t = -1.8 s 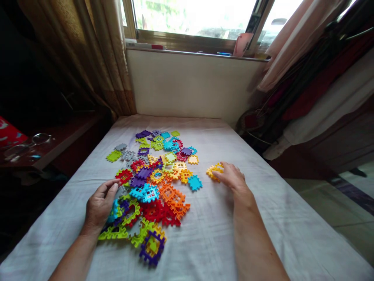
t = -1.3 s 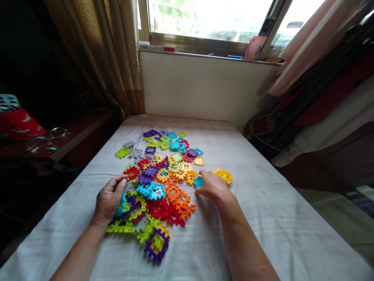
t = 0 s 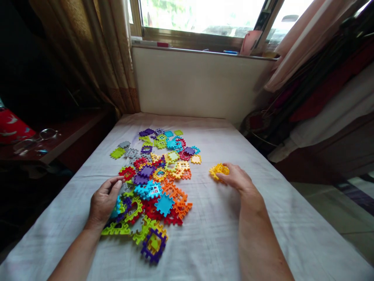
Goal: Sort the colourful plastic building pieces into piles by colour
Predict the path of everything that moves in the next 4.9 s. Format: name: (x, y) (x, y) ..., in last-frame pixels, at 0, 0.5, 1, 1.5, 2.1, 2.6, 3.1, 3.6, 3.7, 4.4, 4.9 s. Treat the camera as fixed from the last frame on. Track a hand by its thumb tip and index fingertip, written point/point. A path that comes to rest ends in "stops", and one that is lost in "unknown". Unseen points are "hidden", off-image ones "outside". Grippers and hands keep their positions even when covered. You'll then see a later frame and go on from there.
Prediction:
yellow frame piece: (221, 169) (229, 172) (238, 174) stops
yellow frame piece: (177, 173) (177, 173) (178, 174) (212, 166) (223, 169) (224, 169) (224, 169) (224, 169) hidden hidden hidden
yellow window piece: (183, 165) (183, 165) (183, 165) (183, 165) (183, 165) (182, 165) (182, 172) (194, 163) (208, 161) (224, 169) (224, 169)
right hand: (216, 173)/(220, 165) (216, 171)/(213, 165) (176, 180)/(179, 173) (212, 169)/(214, 164) (225, 169)/(227, 165) (180, 176)/(180, 166) (182, 175)/(183, 171) (196, 168)/(196, 160) (208, 165)/(209, 159) (173, 176)/(170, 167) (172, 176)/(176, 179)

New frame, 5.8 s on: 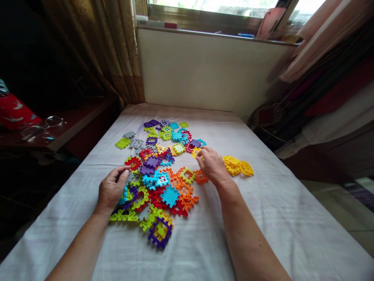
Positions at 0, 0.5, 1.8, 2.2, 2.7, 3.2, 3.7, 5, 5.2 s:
yellow frame piece: (197, 154) (238, 162) hidden hidden hidden hidden hidden hidden hidden
yellow building piece: hidden hidden hidden (153, 165) (156, 163) (198, 158) (236, 160) hidden hidden
yellow building piece: hidden hidden hidden hidden hidden (179, 163) (179, 163) (227, 158) (233, 160)
solid purple square piece: (153, 162) (153, 162) (165, 183) stops
right hand: (199, 158)/(197, 157) (237, 158)/(236, 158) (162, 168)/(154, 163) (147, 176)/(143, 156) (154, 170)/(156, 167) (193, 159)/(194, 160) (244, 156)/(247, 151) (221, 162)/(220, 157) (187, 158)/(187, 152)

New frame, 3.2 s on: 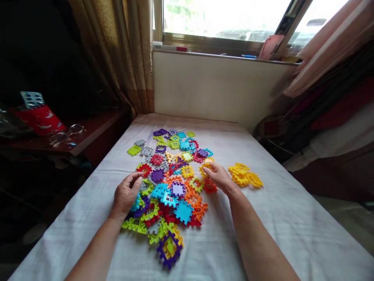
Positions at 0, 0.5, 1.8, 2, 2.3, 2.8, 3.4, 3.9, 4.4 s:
yellow building piece: (206, 168) (244, 171) hidden hidden hidden hidden hidden hidden hidden
yellow building piece: (188, 172) (188, 172) (235, 169) (241, 171) hidden hidden hidden hidden hidden
solid yellow square piece: hidden hidden hidden hidden (181, 158) (181, 158) (185, 159) (242, 168) (243, 167)
solid green square piece: (187, 157) (187, 157) (187, 157) (187, 157) (186, 163) (183, 173) stops
right hand: (202, 168)/(202, 169) (252, 167)/(255, 163) (229, 173)/(228, 168) (195, 167)/(195, 161) (179, 165)/(183, 157) (182, 166)/(183, 168) (186, 163)/(186, 156) (239, 166)/(241, 164) (208, 161)/(207, 158)

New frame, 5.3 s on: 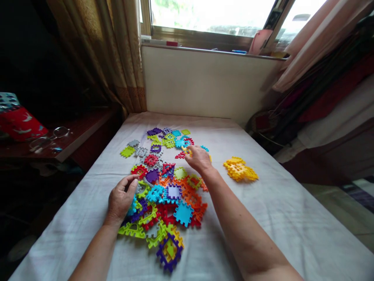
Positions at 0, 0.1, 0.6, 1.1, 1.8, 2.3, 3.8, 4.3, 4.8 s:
solid blue square piece: (183, 214) (183, 214) (183, 214) (183, 214) (183, 214) (183, 214) (184, 202) (188, 186) (188, 186)
yellow window piece: (186, 151) (205, 155) (236, 164) hidden hidden hidden hidden hidden hidden
solid yellow square piece: (205, 158) (205, 158) (205, 159) (204, 159) (233, 163) hidden hidden hidden hidden
blue window piece: hidden hidden hidden hidden hidden hidden (130, 205) (132, 184) (131, 188)
left hand: (136, 180)/(137, 177) (136, 180)/(137, 177) (136, 180)/(137, 177) (136, 180)/(137, 177) (136, 181)/(137, 177) (135, 181)/(135, 179) (168, 231)/(159, 191) (161, 193)/(153, 170) (126, 152)/(121, 146)
right hand: (187, 155)/(187, 149) (205, 157)/(204, 151) (245, 165)/(245, 164) (205, 163)/(206, 159) (228, 174)/(241, 161) (220, 147)/(228, 141) (182, 218)/(185, 182) (189, 177)/(189, 164) (170, 136)/(173, 129)

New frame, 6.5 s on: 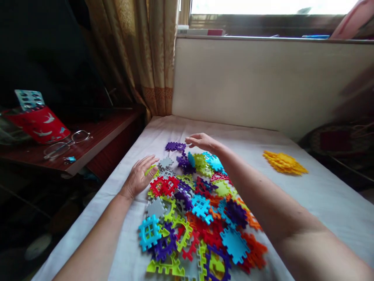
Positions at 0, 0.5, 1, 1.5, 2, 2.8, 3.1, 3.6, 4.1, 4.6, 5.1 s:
solid blue square piece: (235, 245) (235, 245) (235, 245) (235, 245) (235, 245) outside outside (347, 280) outside stops
blue window piece: (150, 233) (150, 233) (150, 233) (150, 233) (151, 245) (154, 268) (152, 272) outside outside outside outside
left hand: (157, 168)/(159, 162) (155, 167)/(160, 170) (156, 166)/(159, 165) (156, 175)/(154, 166) (181, 256)/(168, 216) (153, 259)/(151, 233) (147, 258)/(149, 240) (126, 257)/(132, 243) (131, 265)/(136, 251) (133, 264)/(139, 252) outside/(160, 276)
right hand: (183, 141)/(183, 143) (176, 158)/(174, 159) (220, 157)/(221, 152) (227, 203)/(222, 181) (273, 274)/(267, 255) outside/(264, 276) outside outside/(341, 259) outside outside outside

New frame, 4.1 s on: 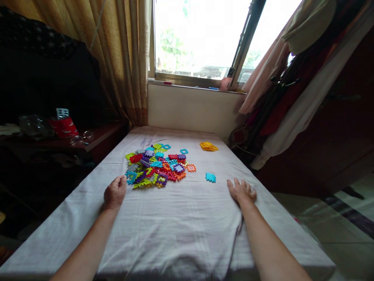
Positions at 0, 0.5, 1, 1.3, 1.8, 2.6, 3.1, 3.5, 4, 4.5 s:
blue window piece: (131, 177) (131, 177) (139, 181) (147, 185) (156, 185) (206, 172) (202, 172) stops
solid purple square piece: (179, 169) (179, 169) (179, 169) (179, 169) (179, 169) (179, 169) (179, 169) (180, 170) (174, 171) (172, 177)
left hand: (124, 177)/(126, 178) (125, 177)/(127, 179) (135, 180)/(137, 180) (143, 185)/(145, 182) (152, 186)/(153, 185) (136, 167)/(136, 160) (136, 167)/(136, 162) stops
right hand: (229, 180)/(233, 179) (247, 186)/(248, 186) (246, 184)/(245, 182) (210, 176)/(210, 170) (179, 177)/(176, 176) (211, 171)/(212, 172) (197, 174)/(196, 172) (176, 173)/(179, 167) (177, 168)/(175, 173) (175, 170)/(176, 167)

